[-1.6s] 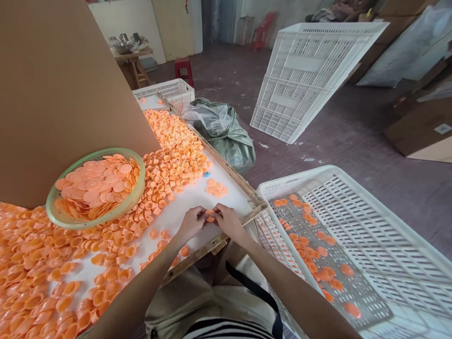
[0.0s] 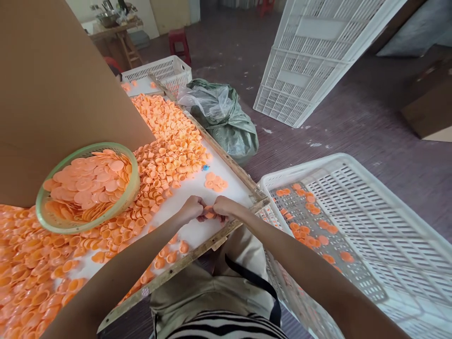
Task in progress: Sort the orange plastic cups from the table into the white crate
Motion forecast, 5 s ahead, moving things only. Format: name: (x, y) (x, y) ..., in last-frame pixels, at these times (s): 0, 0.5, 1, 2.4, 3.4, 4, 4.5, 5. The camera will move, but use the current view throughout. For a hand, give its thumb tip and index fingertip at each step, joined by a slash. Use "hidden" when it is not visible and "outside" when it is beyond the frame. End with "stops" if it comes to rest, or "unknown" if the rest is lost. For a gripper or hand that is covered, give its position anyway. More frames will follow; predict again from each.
orange plastic cup with lid: hidden hidden hidden (208, 217) (208, 216) (307, 203) hidden hidden
orange plastic cup: hidden hidden hidden hidden hidden hidden (190, 237) (194, 228)
flat orange plastic lid: hidden hidden hidden hidden hidden hidden (216, 190) (200, 221)
left hand: (207, 213)/(206, 211) (206, 215)/(205, 213) (167, 237)/(167, 227) (208, 218)/(209, 216) (207, 218)/(206, 216) (171, 234)/(173, 224) (191, 240)/(191, 238) (197, 218)/(199, 221)

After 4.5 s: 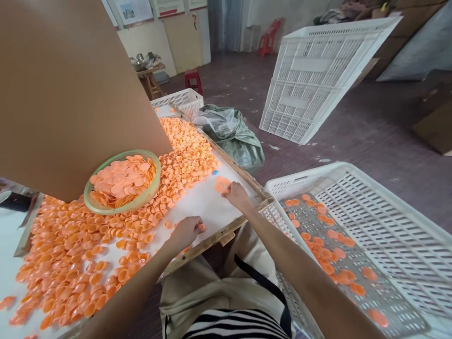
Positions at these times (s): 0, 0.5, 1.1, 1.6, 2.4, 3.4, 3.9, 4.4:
orange plastic cup: (201, 227) (205, 220) (209, 215) (210, 214) (217, 206) hidden hidden hidden
flat orange plastic lid: (224, 190) (210, 215) (209, 211) (210, 211) (217, 205) hidden hidden hidden
flat orange plastic lid: hidden hidden hidden hidden hidden (217, 187) (212, 213) (211, 214)
left hand: (202, 229)/(202, 228) (207, 211)/(209, 215) (210, 212)/(208, 214) (210, 214)/(208, 214) (208, 211)/(207, 207) (202, 220)/(205, 216) (209, 219)/(212, 216) (212, 217)/(210, 216)
right hand: (224, 194)/(229, 189) (212, 214)/(211, 212) (211, 211)/(214, 212) (212, 212)/(214, 213) (224, 203)/(226, 210) (215, 192)/(216, 188) (214, 215)/(213, 214) (213, 216)/(214, 215)

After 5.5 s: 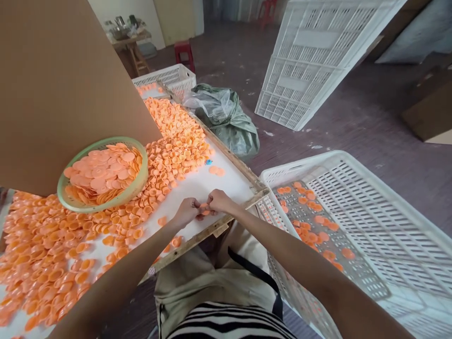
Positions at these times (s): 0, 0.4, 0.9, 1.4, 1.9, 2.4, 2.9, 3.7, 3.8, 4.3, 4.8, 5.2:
orange plastic cup: (205, 209) (206, 211) (237, 191) hidden hidden hidden hidden hidden hidden hidden hidden hidden
flat orange plastic lid: (205, 206) (206, 208) (237, 190) hidden hidden hidden hidden hidden hidden hidden hidden hidden
orange plastic cup: hidden hidden hidden (161, 224) (189, 212) (198, 202) (202, 201) (204, 200) (205, 200) (205, 200) (282, 192) hidden
flat orange plastic lid: hidden hidden hidden (211, 174) (210, 176) (202, 203) (202, 198) (204, 197) (204, 197) (205, 198) (281, 191) hidden
orange plastic cup: hidden hidden hidden hidden hidden hidden hidden hidden hidden hidden (178, 221) (190, 212)
left hand: (205, 211)/(201, 210) (204, 213)/(201, 211) (191, 213)/(190, 209) (163, 226)/(165, 219) (185, 214)/(189, 210) (198, 205)/(203, 202) (204, 202)/(200, 201) (205, 200)/(202, 200) (204, 201)/(202, 200) (205, 200)/(203, 199) (181, 222)/(181, 216) (192, 213)/(193, 210)
right hand: (207, 212)/(209, 210) (209, 211)/(210, 210) (241, 193)/(242, 193) (225, 176)/(225, 174) (210, 180)/(213, 174) (205, 203)/(204, 199) (206, 201)/(207, 200) (208, 203)/(208, 199) (209, 201)/(208, 199) (207, 199)/(207, 199) (278, 190)/(280, 188) (222, 182)/(225, 176)

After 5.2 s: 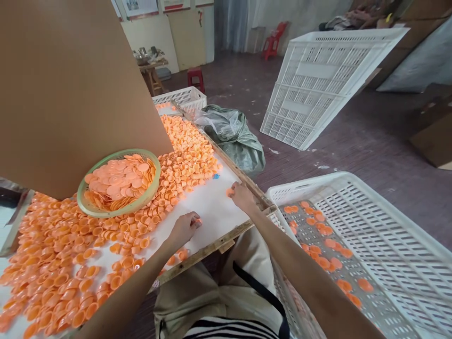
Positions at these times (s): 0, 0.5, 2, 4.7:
orange plastic cup: (198, 221) (202, 218) (205, 215) hidden
flat orange plastic lid: (230, 192) (206, 216) (205, 212) hidden
left hand: (200, 222)/(200, 220) (203, 222)/(207, 215) (205, 213)/(203, 214) (135, 169)/(133, 168)
right hand: (230, 194)/(233, 188) (208, 218)/(206, 215) (206, 215)/(209, 214) (269, 222)/(268, 222)

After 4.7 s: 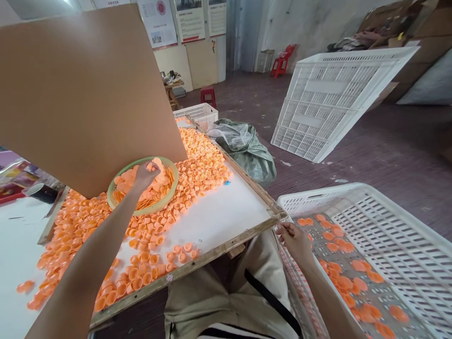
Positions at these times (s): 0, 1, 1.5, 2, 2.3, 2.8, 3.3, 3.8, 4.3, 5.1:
handful of flat orange lids: (155, 167) (213, 206) stops
orange plastic cup: hidden hidden (195, 249) (222, 237) (230, 230) (234, 224) (235, 224) (236, 225) (314, 243) hidden
flat orange plastic lid: hidden hidden (220, 211) (225, 224) (232, 219) (234, 220) (235, 221) (235, 222) (314, 242) hidden
left hand: (159, 170)/(157, 169) (200, 224)/(202, 211) (194, 254)/(200, 240) (215, 240)/(220, 228) (227, 233)/(226, 229) (233, 222)/(233, 224) (234, 222)/(232, 222) (234, 222)/(231, 220) (213, 219)/(211, 212) (210, 229)/(209, 223)
right hand: (280, 226)/(279, 227) (219, 216)/(222, 209) (220, 213)/(223, 212) (227, 222)/(226, 220) (234, 218)/(234, 217) (238, 221)/(238, 221) (238, 222)/(238, 222) (237, 221)/(237, 221) (316, 233)/(318, 233) (219, 223)/(219, 219)

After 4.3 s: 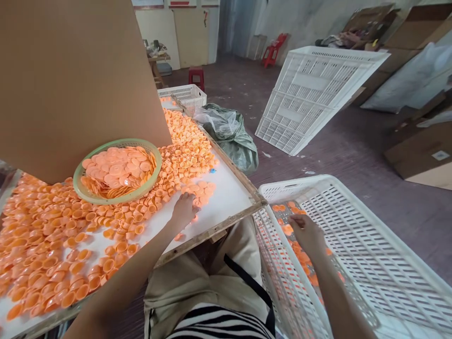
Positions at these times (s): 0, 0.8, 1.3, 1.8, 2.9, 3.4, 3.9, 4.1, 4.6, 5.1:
orange plastic cup: hidden (190, 217) (203, 212) (202, 210) (201, 208) (287, 208) hidden hidden hidden hidden
flat orange plastic lid: hidden (201, 212) (203, 210) (202, 207) (201, 206) (287, 207) hidden hidden hidden hidden
flat orange plastic lid: hidden hidden hidden hidden hidden hidden hidden hidden (205, 199) (197, 213)
left hand: (197, 208)/(195, 201) (194, 218)/(193, 212) (201, 212)/(201, 211) (201, 209)/(199, 210) (197, 206)/(196, 209) (193, 209)/(190, 206) (189, 222)/(191, 218) stops
right hand: (291, 220)/(292, 220) (203, 212)/(203, 208) (205, 212)/(205, 211) (205, 209)/(206, 209) (206, 210)/(209, 214) (291, 211)/(289, 219) (266, 202)/(263, 204) (226, 198)/(226, 197) (203, 205)/(206, 197) (198, 213)/(199, 210)

